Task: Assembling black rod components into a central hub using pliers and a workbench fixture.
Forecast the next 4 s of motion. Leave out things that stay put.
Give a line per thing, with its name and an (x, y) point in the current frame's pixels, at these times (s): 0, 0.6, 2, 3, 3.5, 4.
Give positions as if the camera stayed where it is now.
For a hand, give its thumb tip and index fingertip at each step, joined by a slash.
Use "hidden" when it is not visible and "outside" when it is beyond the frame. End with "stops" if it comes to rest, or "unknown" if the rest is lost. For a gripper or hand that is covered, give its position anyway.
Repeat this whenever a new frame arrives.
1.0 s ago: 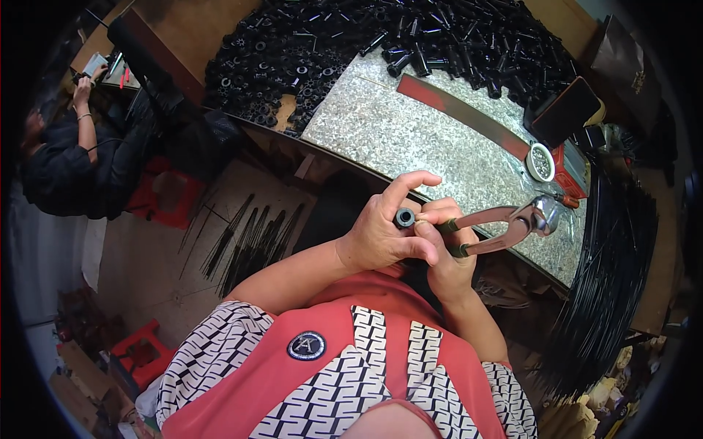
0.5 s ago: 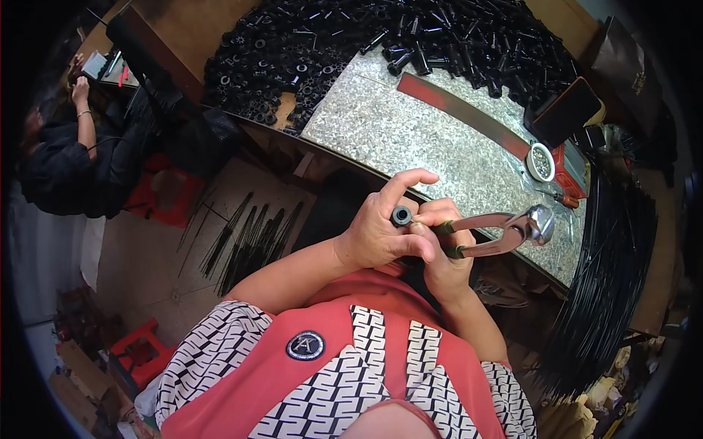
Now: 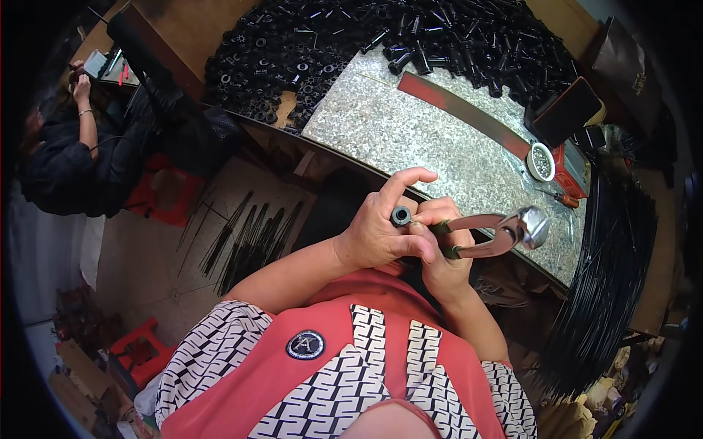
green-handled metal pincer pliers: (494, 234) (469, 251) (437, 224) (423, 244) (450, 214) (505, 210)
black hub and rod assembly: (401, 216) (398, 216) (384, 197) (381, 206) (325, 159) hidden
left hand: (432, 267)/(428, 174) (432, 266)/(421, 177) (430, 236)/(413, 179) (419, 247)/(415, 182) (343, 160)/(343, 116) unknown
right hand: (414, 224)/(418, 220) (400, 231)/(414, 221) (469, 248)/(463, 212) (465, 270)/(457, 234) (470, 258)/(489, 212) (563, 249)/(580, 251)

